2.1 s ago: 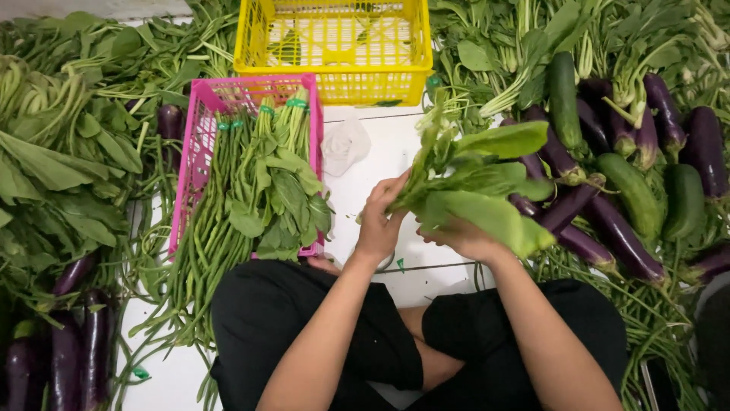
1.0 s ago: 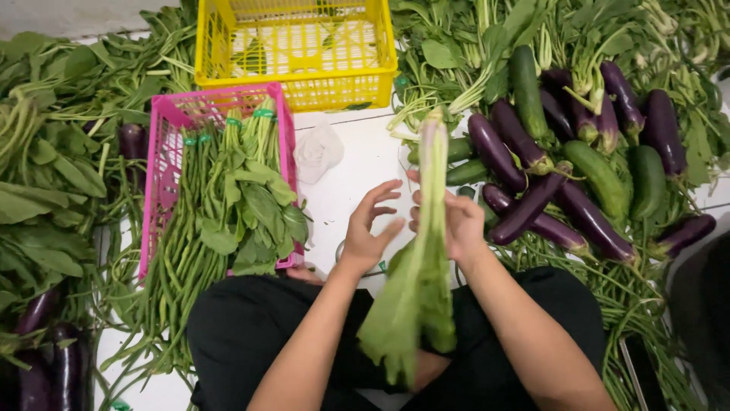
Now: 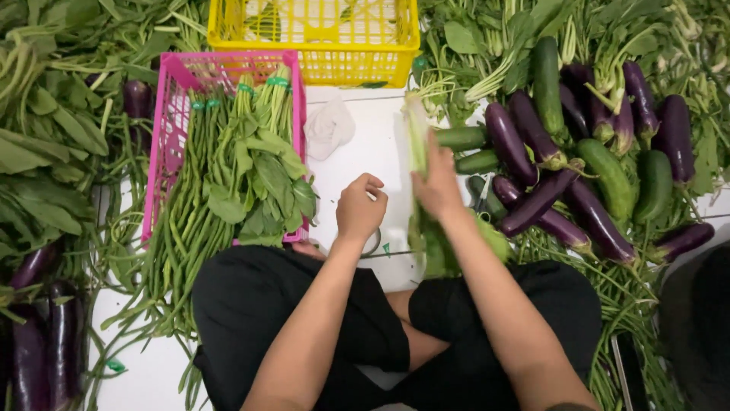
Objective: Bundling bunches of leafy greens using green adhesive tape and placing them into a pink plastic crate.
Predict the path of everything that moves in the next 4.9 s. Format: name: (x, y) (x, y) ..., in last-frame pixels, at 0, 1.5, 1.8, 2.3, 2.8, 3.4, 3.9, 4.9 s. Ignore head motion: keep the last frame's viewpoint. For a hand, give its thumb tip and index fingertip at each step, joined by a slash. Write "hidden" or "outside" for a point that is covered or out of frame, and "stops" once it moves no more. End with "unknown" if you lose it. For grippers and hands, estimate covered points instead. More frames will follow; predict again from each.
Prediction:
bunch of leafy greens with pale stems: (431, 211) (421, 249) stops
roll of green adhesive tape: (370, 241) (381, 213) (414, 208) (421, 222) (424, 204) (429, 205) (429, 221) (444, 231)
left hand: (377, 197)/(382, 189) (372, 213)/(379, 196) (404, 212)/(403, 182) (410, 217)/(407, 202) (418, 210)/(417, 196) (422, 214)/(427, 205) (425, 217)/(413, 221) (415, 212)/(416, 226)
right hand: (411, 175)/(428, 130) (402, 203)/(401, 188) (412, 203)/(414, 177) (409, 218)/(417, 189) (417, 210)/(419, 205) (427, 204)/(438, 180) (434, 203)/(429, 196) (434, 221)/(438, 210)

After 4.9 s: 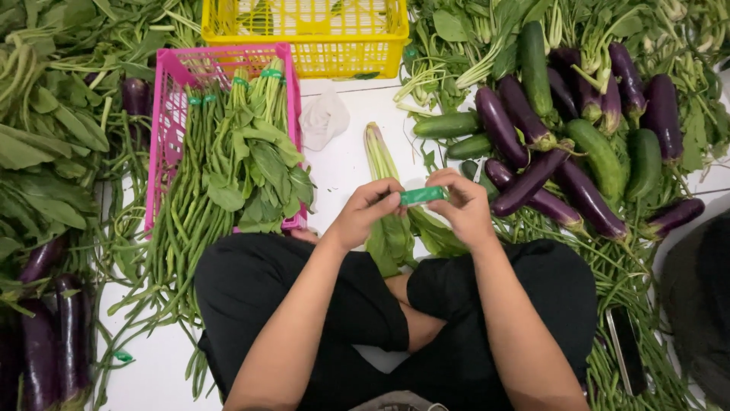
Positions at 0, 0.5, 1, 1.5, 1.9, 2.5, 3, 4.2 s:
roll of green adhesive tape: (420, 196) (407, 214) (407, 216) (419, 212) (408, 212) (402, 202) (412, 201) (419, 195)
left hand: (401, 193)/(404, 207) (415, 210)/(395, 230) (408, 213)/(389, 226) (423, 214)/(418, 233) (414, 207)/(394, 228) (412, 197)/(389, 218) (412, 203)/(412, 212) (410, 202)/(409, 215)
right hand: (422, 203)/(425, 192) (424, 209)/(426, 219) (427, 219)/(423, 221) (415, 208)/(431, 218) (429, 218)/(413, 208) (407, 211)/(404, 197) (418, 202)/(409, 178) (425, 190)/(425, 180)

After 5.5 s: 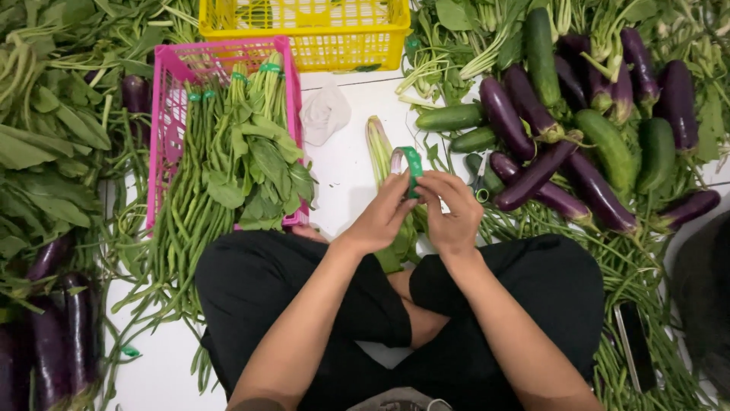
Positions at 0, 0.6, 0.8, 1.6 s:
left hand: (413, 198)/(418, 157) (411, 197)/(428, 176) (414, 200)/(430, 180) (409, 208)/(422, 180)
right hand: (420, 181)/(417, 177) (424, 181)/(421, 178) (427, 182)/(423, 184) (423, 195)/(422, 178)

